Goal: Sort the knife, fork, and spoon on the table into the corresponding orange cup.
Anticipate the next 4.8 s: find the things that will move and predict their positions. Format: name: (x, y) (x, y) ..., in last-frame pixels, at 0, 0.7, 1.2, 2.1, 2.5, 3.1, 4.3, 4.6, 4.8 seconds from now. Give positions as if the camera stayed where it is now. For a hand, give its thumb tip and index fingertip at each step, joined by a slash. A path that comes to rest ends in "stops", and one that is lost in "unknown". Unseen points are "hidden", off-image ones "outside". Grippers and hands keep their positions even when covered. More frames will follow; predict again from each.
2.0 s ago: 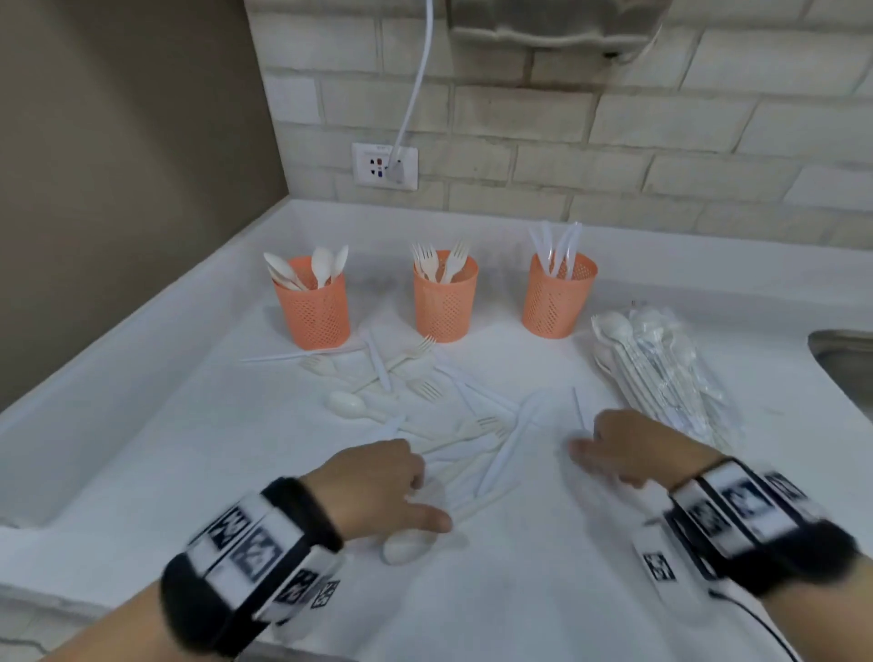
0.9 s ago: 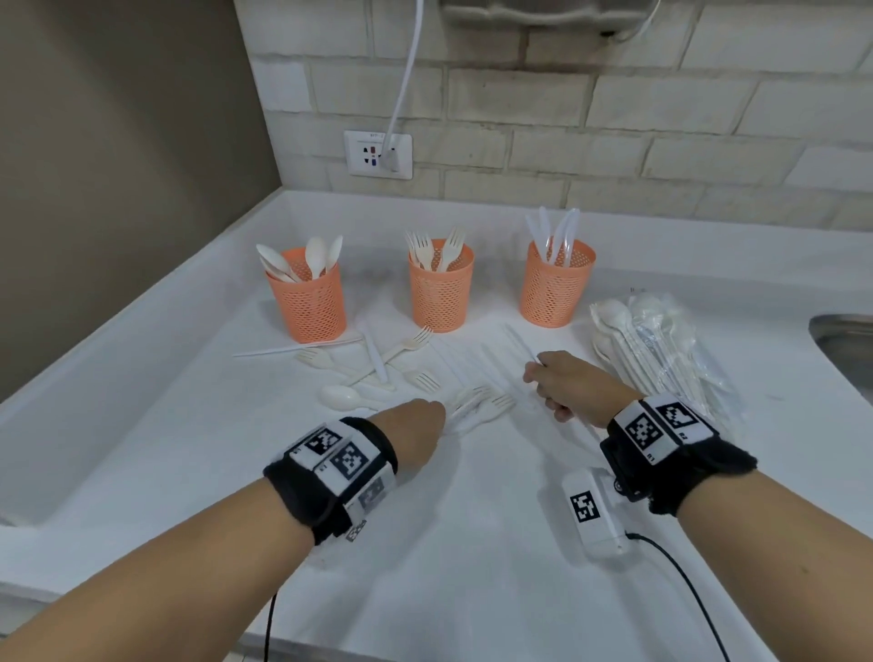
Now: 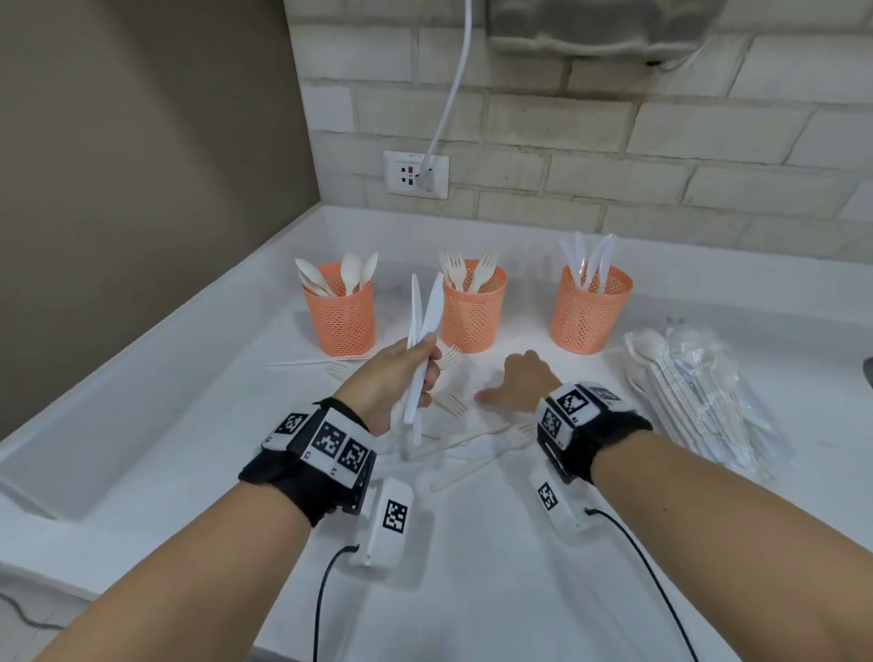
bunch of white plastic knives: (421, 348) (435, 329) (456, 321) (529, 280) (451, 330) (504, 285) (632, 218) (578, 253) (561, 279)
white plastic spoon: hidden (413, 382) (418, 386) (418, 347) (398, 388) (436, 375) (455, 319) (490, 294) (464, 296)
left hand: (435, 332)/(438, 356) (442, 321)/(464, 333) (451, 329)/(473, 340) (451, 326)/(452, 344) (449, 342)/(455, 350) (471, 317)/(492, 324) (464, 283)/(487, 305) (498, 294)/(502, 304) (458, 284)/(483, 300)
right hand: (482, 392)/(509, 375) (467, 309)/(467, 320) (468, 295)/(456, 302) (503, 273)/(483, 292) (454, 348)/(459, 344) (461, 296)/(464, 310) (620, 211)/(617, 206) (551, 265)/(556, 268) (534, 253)/(546, 246)

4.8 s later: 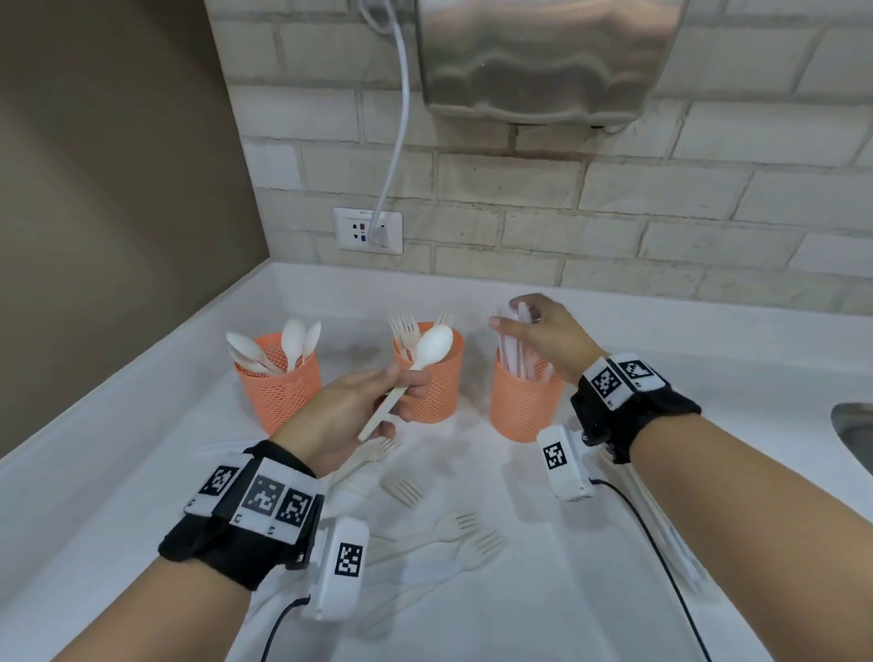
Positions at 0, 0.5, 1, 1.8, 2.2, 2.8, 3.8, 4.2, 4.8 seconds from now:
white plastic spoon: (409, 378) (256, 279) hidden hidden hidden hidden hidden hidden hidden
bunch of white plastic cutlery, mostly forks: hidden hidden hidden (394, 528) (377, 541) (289, 484) (199, 446) (182, 455) (220, 436)
left hand: (401, 365)/(431, 381) (264, 306)/(269, 293) (319, 441)/(306, 447) (321, 531)/(317, 511) (410, 568)/(398, 547) (318, 463)/(306, 488) (241, 444)/(227, 484) (224, 448)/(217, 484) (266, 444)/(266, 458)
right hand: (488, 320)/(503, 308) (410, 479)/(403, 461) (417, 572)/(391, 522) (463, 508)/(464, 511) (409, 520)/(404, 502) (456, 547)/(458, 529) (339, 424)/(368, 445) (357, 469)/(355, 472) (241, 419)/(220, 455)

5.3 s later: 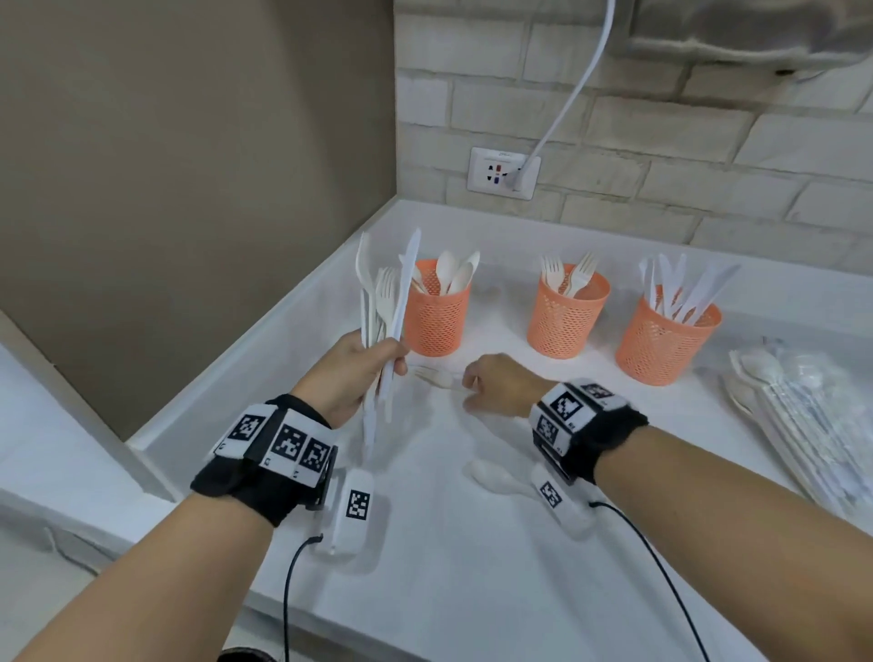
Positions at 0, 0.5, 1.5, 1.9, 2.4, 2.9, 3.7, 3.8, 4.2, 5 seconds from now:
bunch of white plastic cutlery, mostly forks: (381, 328) (398, 323) (420, 337) (420, 339) (384, 345) (352, 343) (457, 346) (463, 345) (539, 358) (527, 340)
bunch of white plastic knives: hidden hidden hidden hidden hidden hidden hidden hidden (588, 242) (573, 327)
white plastic spoon: (507, 482) (507, 482) (507, 482) (511, 448) (434, 392) (354, 334) (462, 340) (467, 339) hidden hidden
left hand: (404, 344)/(399, 365) (426, 321)/(421, 345) (451, 333)/(450, 350) (450, 344)/(447, 352) (408, 316)/(423, 333) (375, 329)/(374, 338) (485, 337)/(488, 340) (494, 341)/(494, 346) (570, 368)/(564, 345) (560, 358)/(582, 348)
right hand: (468, 401)/(473, 389) (512, 372)/(509, 366) (541, 455)/(552, 448) (524, 462)/(534, 458) (390, 368)/(385, 371) (399, 372)/(400, 357) (536, 435)/(527, 417) (534, 428)/(536, 433) (544, 278)/(557, 291) (552, 390)/(563, 352)

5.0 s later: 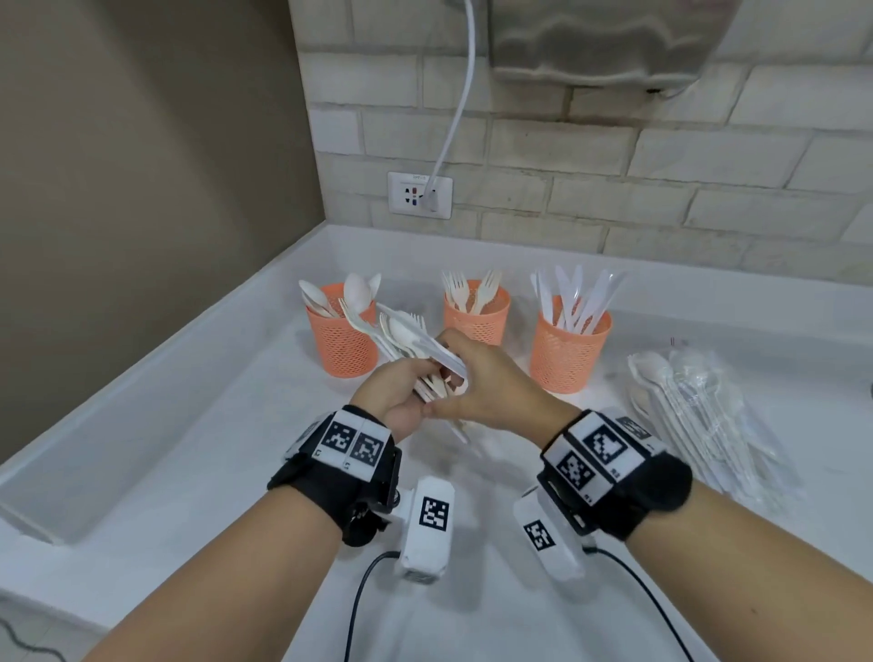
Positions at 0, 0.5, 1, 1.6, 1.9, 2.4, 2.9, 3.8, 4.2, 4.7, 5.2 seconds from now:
bunch of white plastic cutlery, mostly forks: (405, 358) (414, 370) (405, 350) (398, 349) (366, 350) (370, 338) (467, 355) (454, 360) (450, 362) (457, 341) (508, 227)
bunch of white plastic knives: (430, 344) (464, 339) (444, 348) (463, 372) (476, 377) (516, 314) (572, 270) (572, 301) stops
white plastic spoon: hidden (412, 343) (425, 334) (401, 329) (373, 334) (380, 316) (488, 345) (445, 353) (435, 361) (437, 365) (403, 353)
left hand: (441, 373)/(456, 362) (442, 346)/(458, 347) (434, 334)/(453, 340) (423, 336)/(425, 335) (392, 335)/(395, 331) (385, 317)/(392, 315) (487, 347)/(502, 346) (475, 346)/(495, 342) (463, 361)/(484, 363) (458, 353)/(471, 353) (424, 328)/(432, 334)
right hand: (422, 406)/(434, 368) (449, 378)/(441, 371) (434, 389)/(445, 385) (459, 392)/(468, 372) (485, 400)/(485, 413) (516, 344)/(507, 349) (561, 281)/(562, 279) (451, 328)/(453, 342) (440, 329)/(432, 335) (445, 303)/(439, 288) (506, 196)/(497, 191)

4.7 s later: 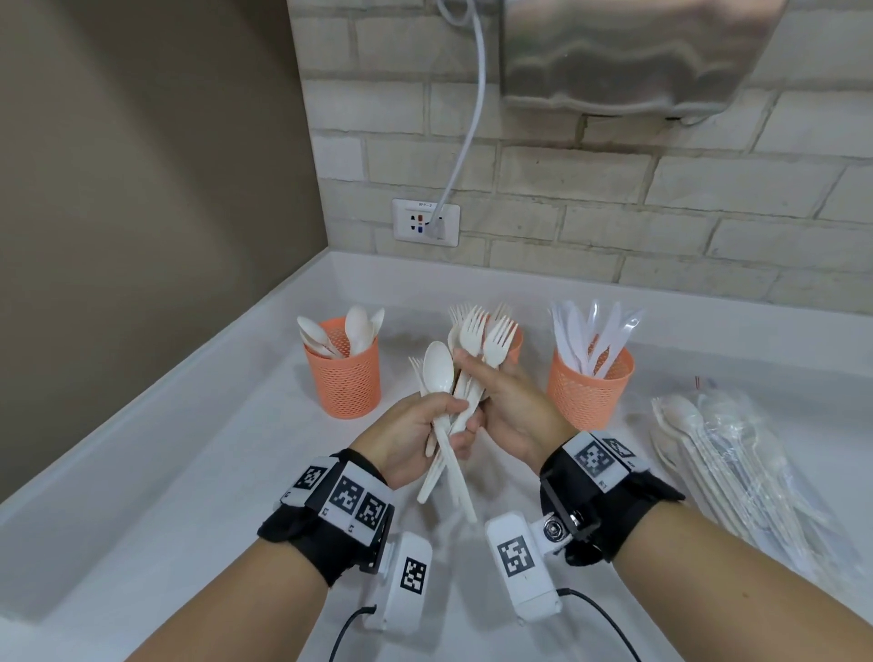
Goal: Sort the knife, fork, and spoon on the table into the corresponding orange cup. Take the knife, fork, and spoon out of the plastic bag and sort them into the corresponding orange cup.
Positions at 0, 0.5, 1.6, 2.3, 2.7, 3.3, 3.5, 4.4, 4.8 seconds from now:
clear zip plastic bag: (750, 478) (750, 478) (750, 478) (750, 478) (750, 478) (739, 467) (773, 508) (565, 532) (502, 600)
bunch of white plastic cutlery, mostly forks: (467, 389) (522, 264) hidden (458, 336) (465, 337) stops
white plastic spoon: (445, 416) (407, 400) (415, 382) (324, 280) hidden hidden hidden hidden hidden
left hand: (468, 405)/(482, 405) (431, 374)/(440, 381) (433, 372)/(432, 351) (307, 260)/(318, 228) (331, 305)/(333, 267) (645, 461)/(656, 451) (705, 494)/(714, 487) (476, 382)/(484, 341) (451, 450)/(424, 496)
right hand: (454, 348)/(447, 332) (520, 232)/(510, 226) (399, 352)/(413, 336) (486, 330)/(467, 322) (483, 321)/(476, 289) (706, 453)/(809, 441) (703, 484)/(749, 499) (518, 459)/(527, 418) (482, 529)/(482, 508)

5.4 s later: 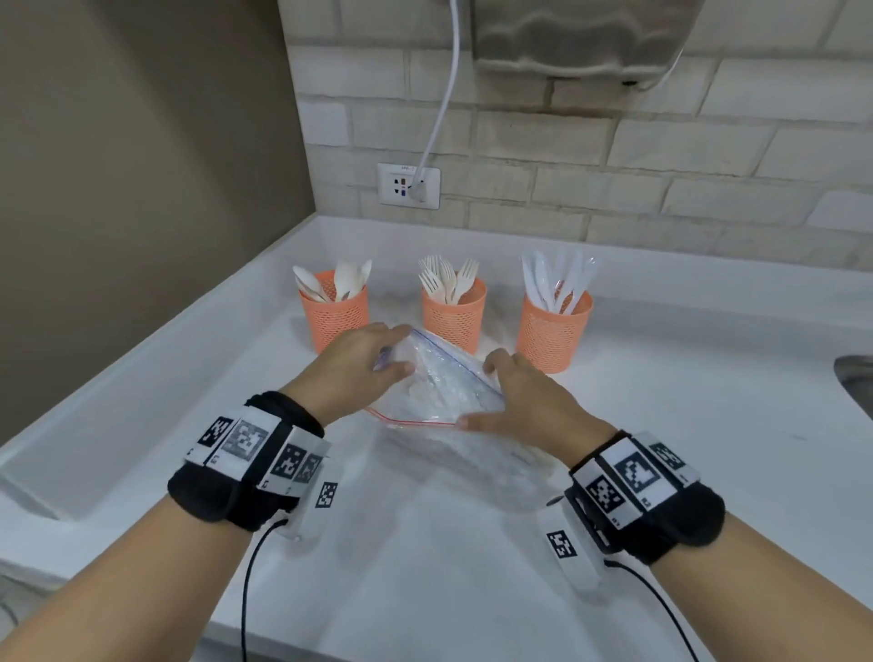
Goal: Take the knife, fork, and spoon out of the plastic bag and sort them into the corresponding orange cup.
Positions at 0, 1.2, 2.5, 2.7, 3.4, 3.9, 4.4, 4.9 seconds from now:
clear zip plastic bag: (457, 416) (436, 409) (410, 423) (412, 432) (418, 436) (449, 463) (442, 431) (441, 463)
bunch of white plastic cutlery, mostly spoons: hidden (429, 418) (405, 383) (407, 395) (462, 345) (441, 378) (512, 285) (458, 326)
left hand: (412, 359)/(414, 318) (357, 393)/(369, 379) (335, 403)/(374, 332) (367, 405)/(375, 343) (418, 390)/(390, 380) (457, 477)/(427, 409) (425, 431)/(405, 401) (476, 315)/(486, 319)
right hand: (457, 417)/(481, 374) (500, 368)/(490, 367) (415, 416)/(404, 377) (403, 435)/(394, 376) (445, 364)/(447, 342) (422, 403)/(423, 330) (483, 275)/(486, 259) (435, 290)/(418, 288)

